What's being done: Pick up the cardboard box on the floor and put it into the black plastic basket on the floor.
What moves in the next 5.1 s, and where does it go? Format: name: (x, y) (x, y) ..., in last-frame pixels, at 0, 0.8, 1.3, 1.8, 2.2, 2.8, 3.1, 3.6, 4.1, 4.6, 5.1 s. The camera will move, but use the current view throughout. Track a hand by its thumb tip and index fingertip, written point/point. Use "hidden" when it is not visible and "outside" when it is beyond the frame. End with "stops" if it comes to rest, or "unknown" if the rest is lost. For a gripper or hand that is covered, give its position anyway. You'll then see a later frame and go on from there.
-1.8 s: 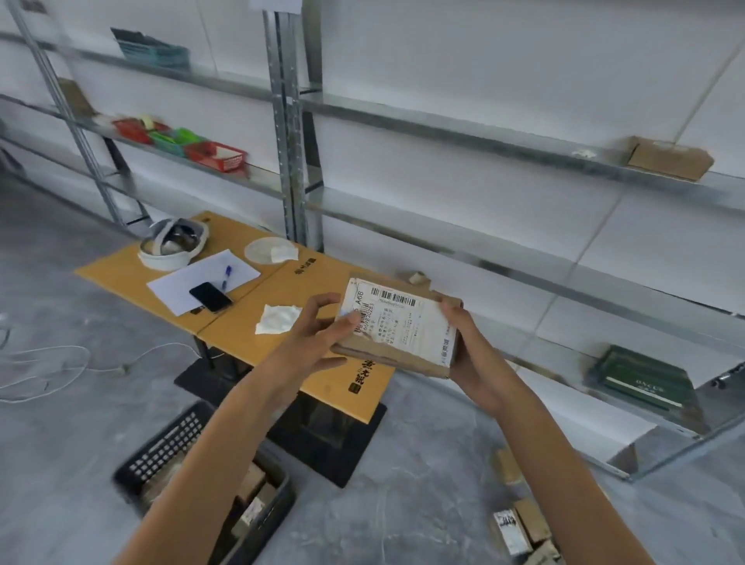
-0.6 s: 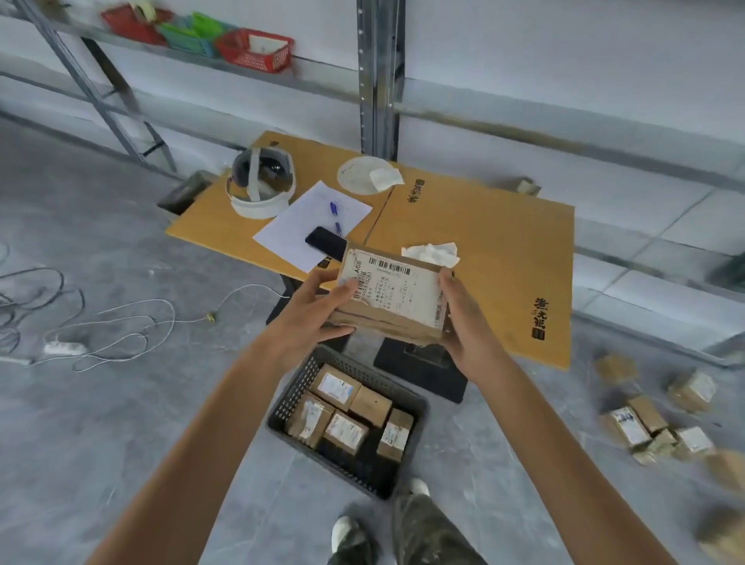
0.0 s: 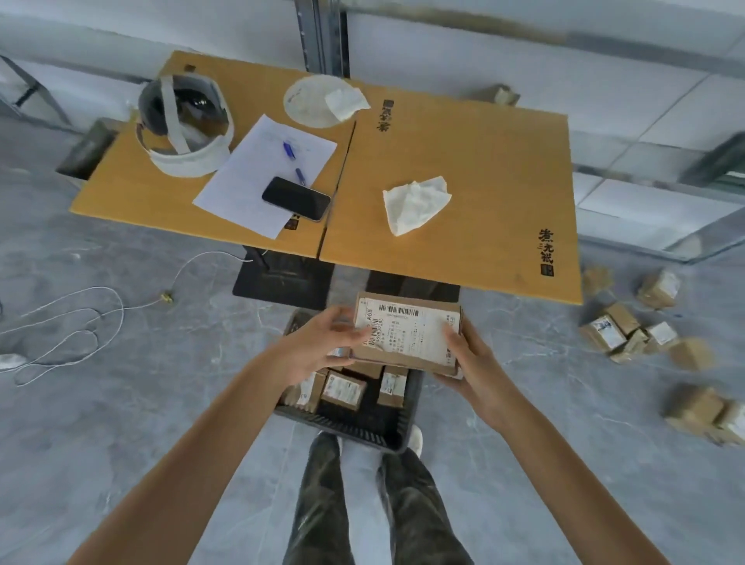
cardboard box with white barcode label: (406, 333) (364, 406) (374, 416) (372, 415) (374, 417) (371, 407) (363, 397) hidden hidden hidden hidden
left hand: (373, 335)/(367, 318) (348, 400)/(346, 395) (365, 420)/(364, 402) (350, 398)/(343, 402) (347, 398)/(341, 397) (334, 390)/(332, 385) (340, 346)/(343, 345) (483, 189)/(502, 185) outside outside outside
right hand: (440, 324)/(439, 305) (377, 407)/(389, 397) (377, 424)/(383, 407) (384, 422)/(378, 398) (387, 424)/(379, 400) (378, 413)/(380, 398) (372, 356)/(373, 345) (550, 216)/(548, 180) outside outside outside

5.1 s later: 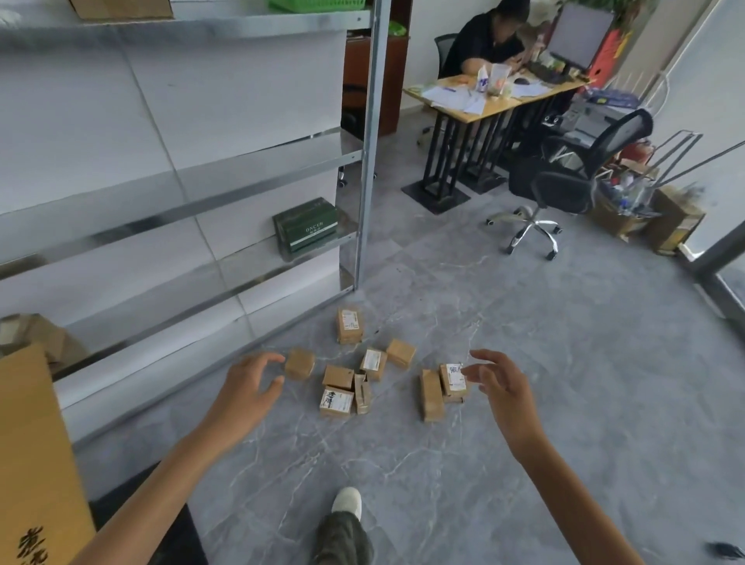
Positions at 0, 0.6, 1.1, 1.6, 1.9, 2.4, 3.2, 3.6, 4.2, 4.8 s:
cardboard box with yellow tape: (339, 377) (339, 377) (339, 377) (337, 371) (342, 347) (335, 267) (288, 112) (283, 154) outside hidden
left hand: (282, 377)/(285, 358) (372, 284)/(375, 280) (345, 331)/(345, 334) (331, 375)/(327, 373) (335, 349)/(328, 347) (317, 266)/(314, 272) (261, 135)/(251, 122) (247, 183)/(235, 193) outside unknown
right hand: (483, 371)/(469, 356) (463, 302)/(451, 299) (405, 329)/(400, 331) (349, 367)/(347, 363) (352, 345)/(353, 334) (348, 254)/(352, 253) (318, 105)/(312, 113) (316, 153)/(316, 142) outside unknown

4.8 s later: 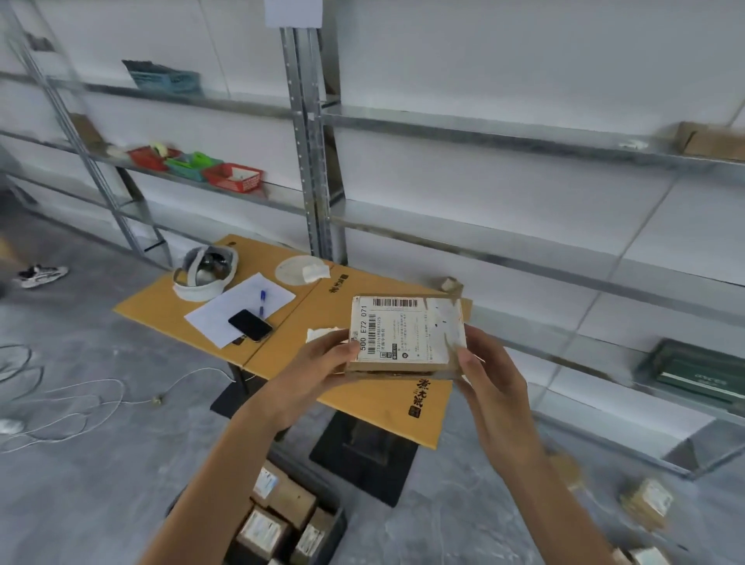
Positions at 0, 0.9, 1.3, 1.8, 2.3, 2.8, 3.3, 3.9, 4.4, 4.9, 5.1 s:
cardboard box with yellow tape: (405, 337) (222, 381) (214, 442) (212, 516) (241, 549) (245, 554) (239, 547) (236, 549) (237, 549) (242, 551) (243, 549)
left hand: (362, 346)/(367, 334) (184, 367)/(196, 373) (194, 429)/(200, 438) (217, 492)/(206, 516) (234, 517)/(234, 526) (241, 531)/(253, 517) (247, 536)/(255, 518) (239, 536)/(251, 515) (246, 530)/(251, 520) stops
right hand: (460, 355)/(454, 329) (226, 389)/(240, 388) (231, 442)/(233, 450) (239, 510)/(232, 533) (267, 540)/(260, 560) (268, 552)/outside (263, 543)/(256, 564) (235, 543)/(252, 544) (240, 545)/(253, 545) (246, 546)/(257, 550) (247, 544)/(261, 549)

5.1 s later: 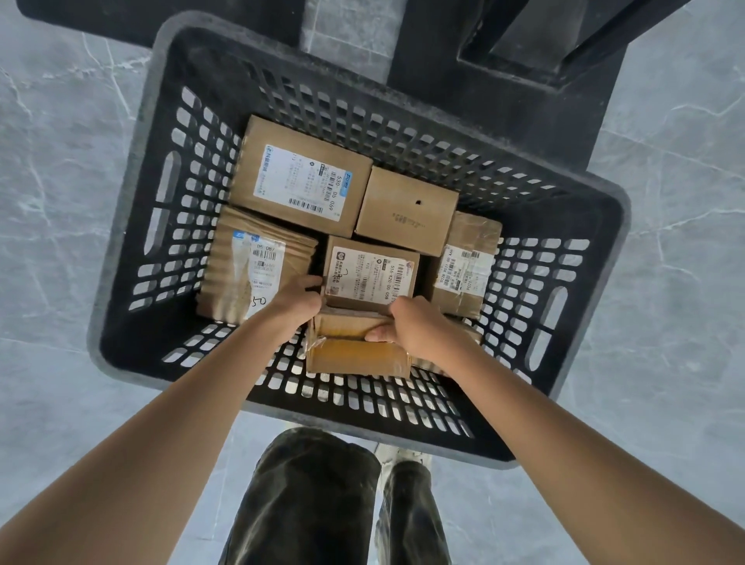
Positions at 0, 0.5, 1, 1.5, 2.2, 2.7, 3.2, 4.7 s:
left hand: (323, 301)/(325, 276) (362, 324)/(346, 313) (345, 324)/(319, 285) (344, 310)/(323, 279) (335, 334)/(321, 329) (334, 327)/(322, 320) (308, 320)/(310, 323) unknown
right hand: (361, 334)/(388, 325) (381, 318)/(389, 321) (367, 361)/(380, 300) (377, 354)/(388, 307) (375, 358)/(384, 315) (387, 305)/(388, 318) (385, 346)/(394, 308) unknown

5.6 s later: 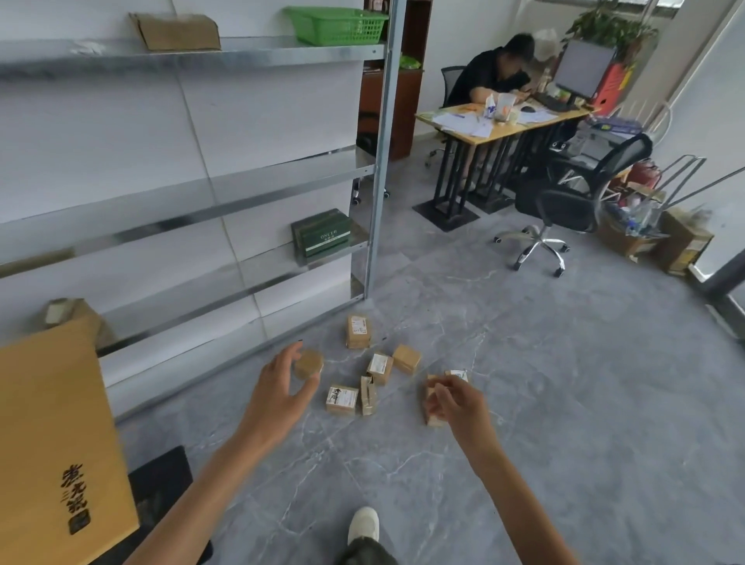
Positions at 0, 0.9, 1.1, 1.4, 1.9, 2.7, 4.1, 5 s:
cardboard box with bold black handwriting on label: (342, 400) (342, 400) (342, 400) (342, 400) (343, 396) (306, 167) (75, 325) hidden
left hand: (317, 373)/(303, 340) (341, 310)/(344, 306) (338, 327)/(340, 329) (333, 366)/(331, 367) (338, 401)/(325, 394) (297, 177)/(289, 160) (62, 387)/(29, 407) unknown
right hand: (439, 390)/(426, 389) (400, 312)/(394, 316) (391, 323)/(386, 328) (369, 355)/(367, 362) (349, 399)/(349, 401) (325, 175)/(325, 167) (122, 338)/(114, 248) unknown

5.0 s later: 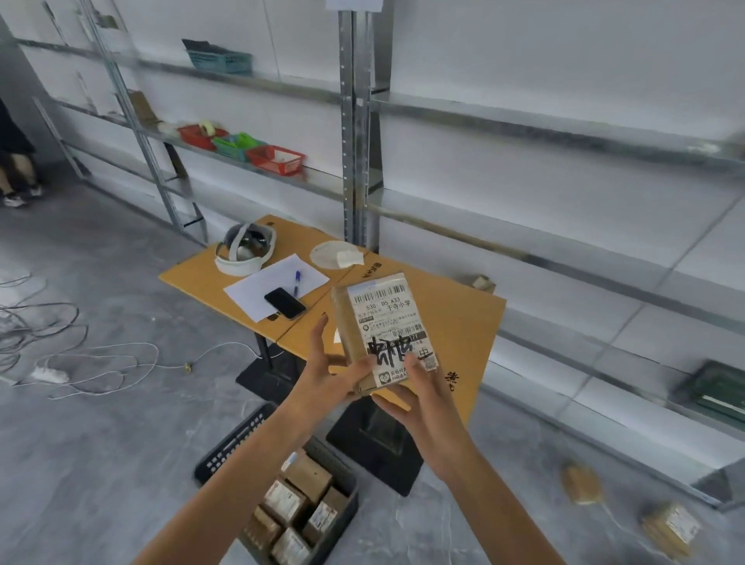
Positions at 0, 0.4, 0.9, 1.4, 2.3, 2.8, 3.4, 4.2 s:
cardboard box with bold black handwriting on label: (385, 333) (313, 323) (215, 314) (235, 411) (247, 417) (252, 419) (179, 360) hidden
left hand: (375, 357)/(334, 313) (295, 309)/(288, 298) (204, 307)/(204, 306) (213, 412)/(219, 410) unknown
right hand: (396, 357)/(403, 333) (337, 330)/(347, 324) (243, 338)/(248, 343) (236, 420)/(249, 419) unknown

